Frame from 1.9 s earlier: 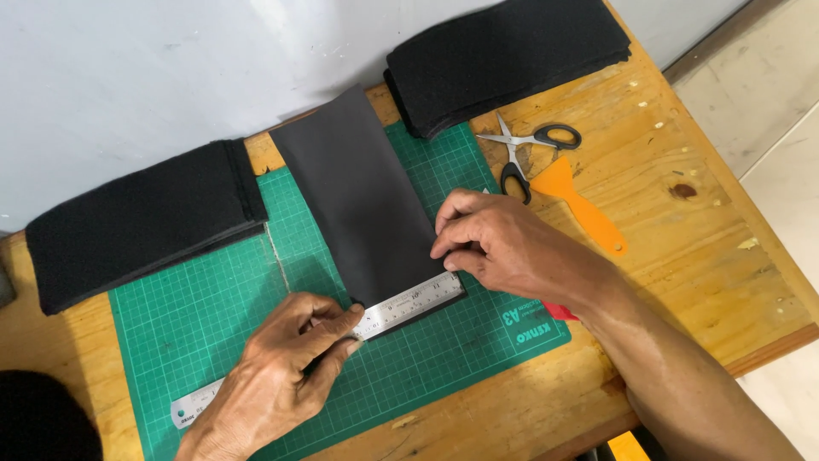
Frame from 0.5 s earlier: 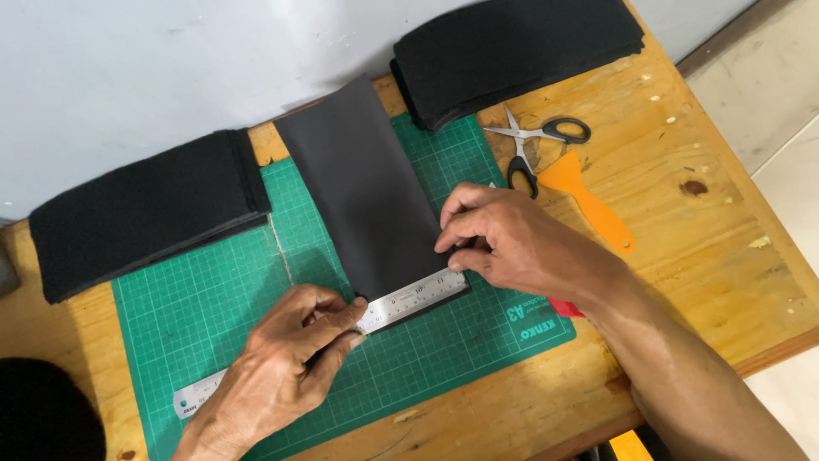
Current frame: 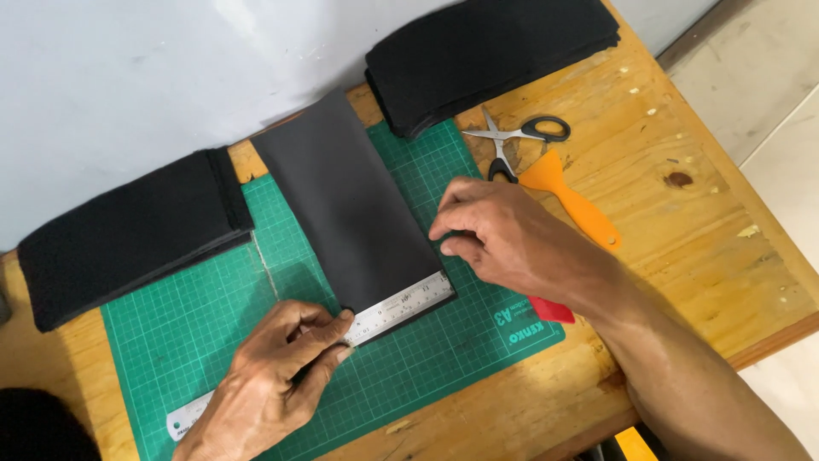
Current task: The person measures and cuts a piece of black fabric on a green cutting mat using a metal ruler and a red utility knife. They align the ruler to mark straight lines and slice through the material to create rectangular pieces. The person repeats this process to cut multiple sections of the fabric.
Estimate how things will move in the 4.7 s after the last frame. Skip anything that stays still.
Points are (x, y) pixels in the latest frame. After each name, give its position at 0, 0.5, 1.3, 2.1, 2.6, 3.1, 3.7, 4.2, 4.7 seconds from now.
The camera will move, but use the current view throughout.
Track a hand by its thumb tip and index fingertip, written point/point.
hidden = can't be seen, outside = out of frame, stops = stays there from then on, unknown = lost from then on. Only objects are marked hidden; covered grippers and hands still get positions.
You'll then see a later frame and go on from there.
right hand: (441, 249)/(432, 240) (439, 258)/(431, 265) (435, 275)/(428, 265) (436, 274)/(428, 263) (435, 275)/(427, 264) (438, 276)/(429, 267) (433, 259)/(436, 269) (449, 268)/(433, 263) (448, 268)/(432, 264)

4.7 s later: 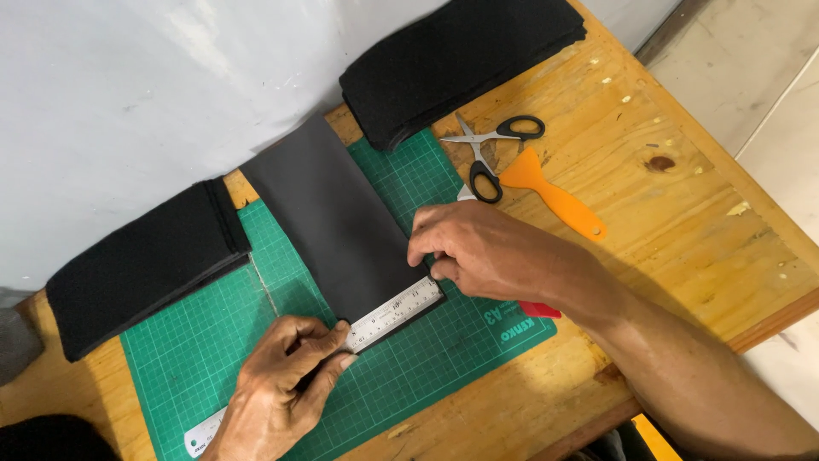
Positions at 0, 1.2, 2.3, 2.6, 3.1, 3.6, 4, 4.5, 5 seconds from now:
left hand: (347, 362)/(348, 323) (333, 364)/(341, 330) stops
right hand: (432, 272)/(417, 270) (416, 288)/(408, 272) (413, 286)/(403, 274) (409, 269)/(402, 270) (417, 263)/(408, 253) (421, 280)/(409, 260) stops

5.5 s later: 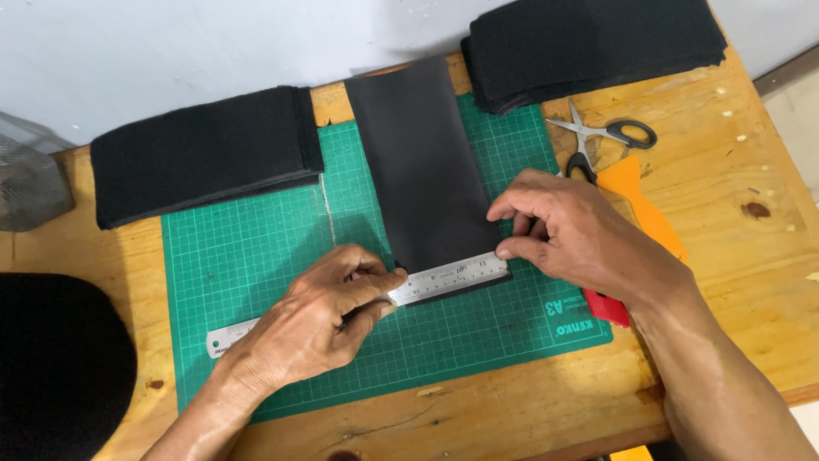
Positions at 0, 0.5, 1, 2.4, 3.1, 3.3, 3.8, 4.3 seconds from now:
metal ruler: (420, 284) (420, 284) (418, 286) (444, 279) (437, 282) (439, 281) (440, 277) (430, 278)
red utility knife: (603, 303) (603, 303) (603, 303) (603, 303) (603, 303) (576, 234) (596, 252) (498, 370)
left hand: (387, 306)/(404, 278) (388, 307)/(401, 288) (388, 306)/(401, 292) (390, 309)/(417, 300) (389, 301)/(415, 302) (384, 297)/(429, 292) (390, 284)/(427, 282) (390, 285)/(421, 282)
right hand: (497, 251)/(494, 230) (497, 251)/(495, 231) (498, 253)/(492, 230) (535, 251)/(509, 273) (570, 222)/(589, 226) (549, 260)/(588, 242) (572, 265)/(602, 209) (484, 374)/(488, 359)

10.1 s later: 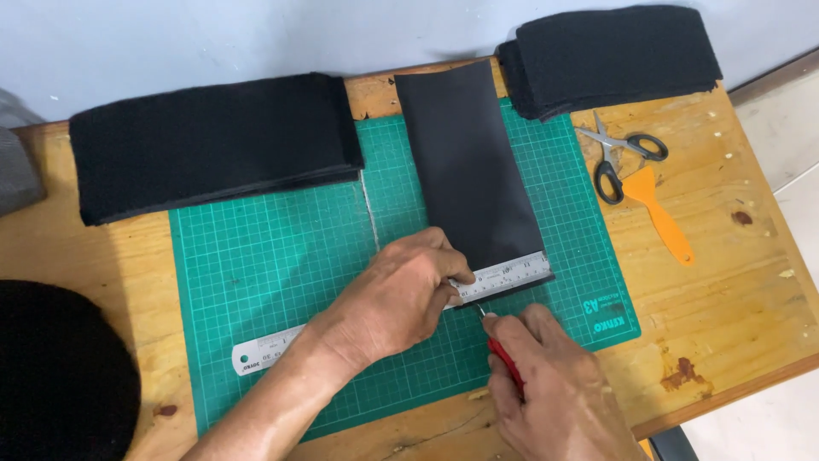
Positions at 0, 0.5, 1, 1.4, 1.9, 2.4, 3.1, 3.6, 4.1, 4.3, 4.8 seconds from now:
metal ruler: (485, 280) (487, 282) (490, 284) (490, 281) (488, 279) (489, 279) (490, 282) (496, 284) (473, 262) (467, 259) (400, 219)
dark grey rectangular fabric sheet: (470, 174) (470, 174) (470, 174) (470, 174) (470, 174) (470, 174) (470, 174) (470, 174) (485, 169) stops
red utility knife: (508, 365) (509, 369) (517, 369) (511, 366) (510, 365) (511, 367) (504, 370) (594, 333) (678, 251) (686, 258) (710, 278)
left hand: (445, 284)/(467, 285) (443, 288)/(468, 282) (450, 289)/(468, 287) (452, 292)/(469, 286) (453, 293)/(469, 282) (454, 294)/(469, 283) (450, 288)/(469, 283) (456, 305)/(476, 289) (441, 282)/(450, 254) (433, 285)/(443, 233) (372, 243)/(375, 227)
right hand: (501, 362)/(485, 328) (498, 365)/(483, 333) (501, 362)/(499, 333) (494, 359)/(491, 330) (495, 358)/(492, 328) (494, 358)/(491, 329) (495, 362)/(481, 331) (584, 340)/(583, 310) (670, 252)/(669, 218) (611, 265)/(618, 231) (523, 271)/(512, 269)

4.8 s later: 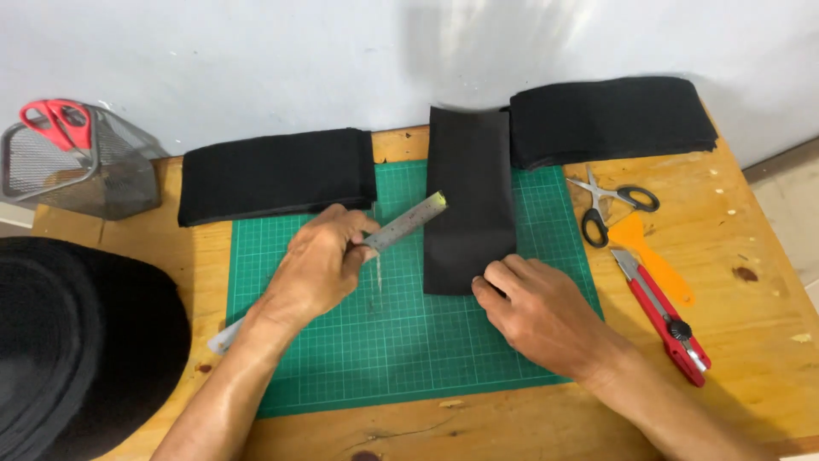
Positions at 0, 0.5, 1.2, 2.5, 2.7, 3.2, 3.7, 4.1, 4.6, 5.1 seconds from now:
metal ruler: (386, 236) (314, 282) (314, 282) (314, 282) (314, 282) (314, 282) (314, 282) (380, 242) (385, 246) (428, 265)
dark grey rectangular fabric sheet: (470, 201) (470, 199) (471, 195) (473, 354) (465, 352) (459, 350) (456, 356) (494, 343) (492, 330) (500, 337)
left hand: (369, 255)/(373, 243) (426, 299)/(430, 275) (433, 281)/(443, 268) (419, 262)/(416, 227) (420, 254)/(411, 230) (429, 253)/(420, 212) (426, 252)/(414, 215) (381, 251)/(372, 229) (368, 264)/(374, 256) (436, 271)/(435, 266)
right hand: (488, 290)/(480, 288) (488, 286)/(485, 292) (491, 283)/(483, 288) (467, 307)/(466, 291) (458, 298)/(465, 299) (452, 252)/(445, 241) (451, 254)/(446, 250) (475, 234)/(473, 216) (496, 215)/(497, 204) (476, 255)/(464, 243)

